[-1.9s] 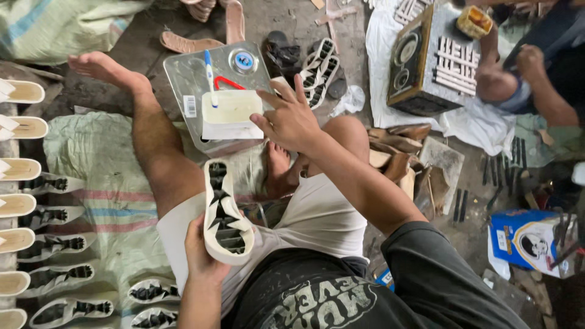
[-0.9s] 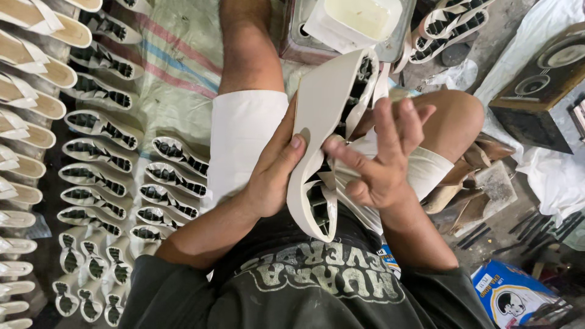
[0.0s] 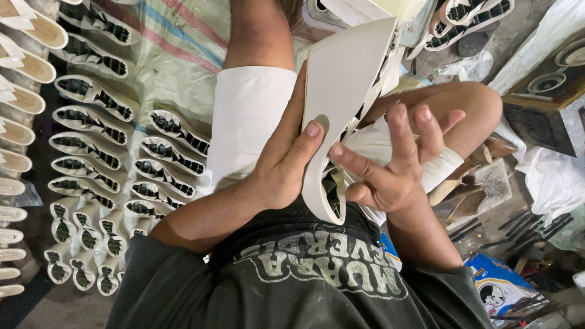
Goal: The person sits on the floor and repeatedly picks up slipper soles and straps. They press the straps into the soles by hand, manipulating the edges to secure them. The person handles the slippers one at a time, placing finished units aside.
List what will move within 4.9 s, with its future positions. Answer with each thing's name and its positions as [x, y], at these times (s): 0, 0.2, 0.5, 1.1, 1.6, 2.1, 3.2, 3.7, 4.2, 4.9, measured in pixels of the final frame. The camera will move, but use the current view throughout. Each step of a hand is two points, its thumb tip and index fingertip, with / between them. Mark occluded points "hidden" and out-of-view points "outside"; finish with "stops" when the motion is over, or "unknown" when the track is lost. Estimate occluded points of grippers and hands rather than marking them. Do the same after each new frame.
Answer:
white wedge sandal with ribbed black underside: [343, 117] [343, 114] [348, 111] [304, 71] [334, 79] [341, 87] [350, 89] [346, 90] [350, 92] [357, 131]
left hand: [314, 124]/[308, 69] [317, 122]/[307, 68] [318, 120]/[308, 67] [252, 79]/[310, 86] [276, 104]/[309, 75] [282, 110]/[310, 67] [291, 98]/[326, 70] [284, 91]/[335, 94] [284, 83]/[335, 94] [290, 96]/[338, 120]
right hand: [349, 198]/[334, 147] [349, 210]/[332, 156] [351, 218]/[330, 169] outside [393, 146]/[346, 113] [335, 208]/[304, 152] [338, 220]/[308, 160] [333, 228]/[304, 176] [346, 215]/[335, 181] [422, 132]/[504, 50]

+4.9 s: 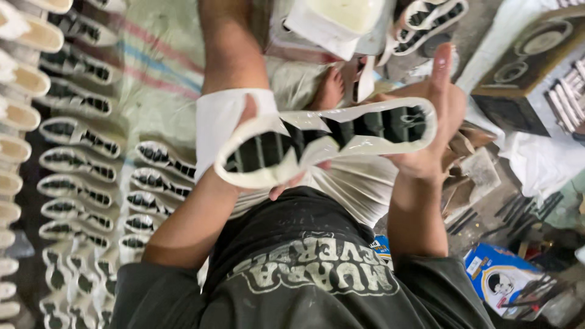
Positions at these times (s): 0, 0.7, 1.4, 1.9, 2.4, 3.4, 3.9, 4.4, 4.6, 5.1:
white wedge sandal with ribbed black underside: [327, 139] [275, 118] [301, 137] [276, 108] [257, 88] [184, 21] hidden hidden hidden hidden
left hand: [263, 115]/[310, 131] [237, 101]/[293, 112] [265, 120]/[290, 105] [246, 120]/[265, 84] [218, 79]/[234, 60] [172, 21]/[183, 14] unknown
right hand: [381, 132]/[443, 51] [367, 28]/[362, 18] [327, 147]/[311, 93] [310, 192]/[294, 137] [340, 200]/[313, 152] [524, 71]/[529, 65] [520, 44]/[527, 48] [532, 78]/[532, 79] [527, 75]/[549, 64] [424, 44]/[464, 15]

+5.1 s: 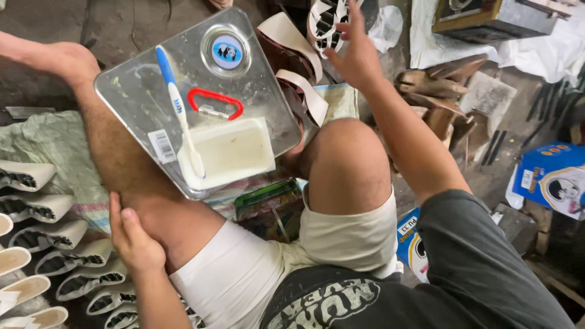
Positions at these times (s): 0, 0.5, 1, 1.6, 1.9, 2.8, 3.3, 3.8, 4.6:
white wedge sandal with ribbed black underside: [303, 99] [306, 94] [408, 183] [334, 282] [324, 265] [255, 226] [240, 259] [259, 230] [303, 310]
left hand: [126, 210]/[114, 194] [122, 217]/[108, 198] outside/[152, 316] [342, 316]/[343, 268] [317, 326]/[324, 279] [251, 314]/[250, 261] outside/[212, 284] outside/[330, 288] outside/[279, 319]
right hand: [328, 49]/outside [308, 82]/[309, 42] [467, 185]/[564, 142] [313, 321]/[304, 294] [415, 242]/[435, 233] outside outside [353, 304]/[398, 268] outside

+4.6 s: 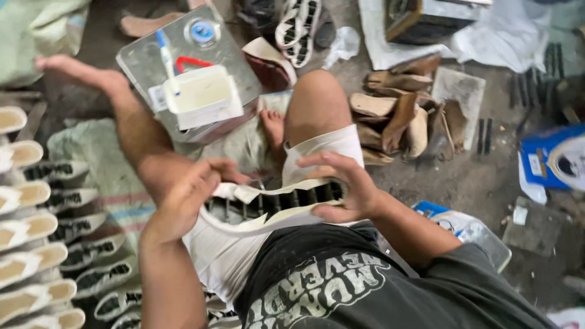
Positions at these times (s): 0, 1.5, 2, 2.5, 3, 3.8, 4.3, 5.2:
white wedge sandal with ribbed black underside: [272, 205] [303, 215] [298, 186] [278, 193] [243, 167] [236, 208] [255, 218] [254, 221]
left hand: [217, 173]/[238, 174] [307, 223]/[290, 170] [290, 205]/[286, 173] [272, 205]/[274, 205] [226, 194]/[194, 179] [196, 209]/[225, 182] [206, 218]/[232, 184] [215, 225]/[232, 184]
right hand: [315, 210]/[325, 153] [279, 143]/[283, 90] [301, 158]/[299, 102] [334, 158]/[310, 108] [306, 213]/[306, 118] [232, 98]/[235, 99] [255, 177]/[223, 167] [264, 207]/[230, 194]

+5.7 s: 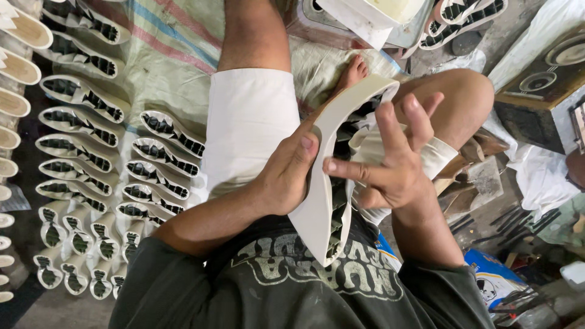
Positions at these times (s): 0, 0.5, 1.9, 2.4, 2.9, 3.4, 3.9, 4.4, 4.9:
white wedge sandal with ribbed black underside: [334, 164] [341, 157] [330, 113] [319, 105] [310, 110] [305, 107] [290, 73] [329, 87] [334, 97]
left hand: [308, 138]/[340, 103] [310, 131]/[343, 88] [292, 126]/[306, 80] [284, 113]/[299, 72] [278, 108]/[290, 68] [269, 91]/[282, 70] [249, 83]/[279, 59] [289, 92]/[306, 62] [298, 97]/[315, 69]
right hand: [366, 204]/[329, 156] [378, 222]/[333, 171] [373, 186]/[322, 144] [366, 221]/[319, 176] [352, 248]/[320, 197] [380, 189]/[352, 154] [416, 18]/[411, 27] [360, 199]/[321, 150] [347, 219]/[321, 170]

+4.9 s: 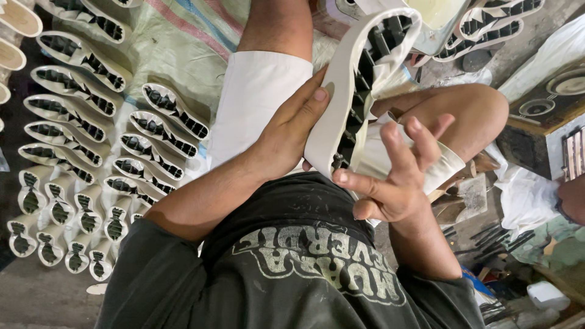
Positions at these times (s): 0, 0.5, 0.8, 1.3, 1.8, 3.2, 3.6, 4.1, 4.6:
white wedge sandal with ribbed black underside: [356, 94] [362, 101] [364, 102] [287, 35] [286, 90] [337, 141] [337, 145] [332, 132] [290, 133]
left hand: [323, 89]/[340, 64] [325, 92]/[349, 74] [325, 94]/[350, 79] [292, 70]/[278, 34] [231, 2]/[279, 19] [299, 45]/[345, 75] [299, 36]/[349, 67] [298, 24]/[338, 61] [274, 85]/[302, 83]
right hand: [356, 218]/[334, 167] [368, 232]/[338, 176] [370, 229]/[335, 175] [465, 14]/[446, 11] [466, 62]/[441, 49] [372, 186]/[346, 120] [370, 198]/[338, 138] [396, 139]/[376, 93] outside

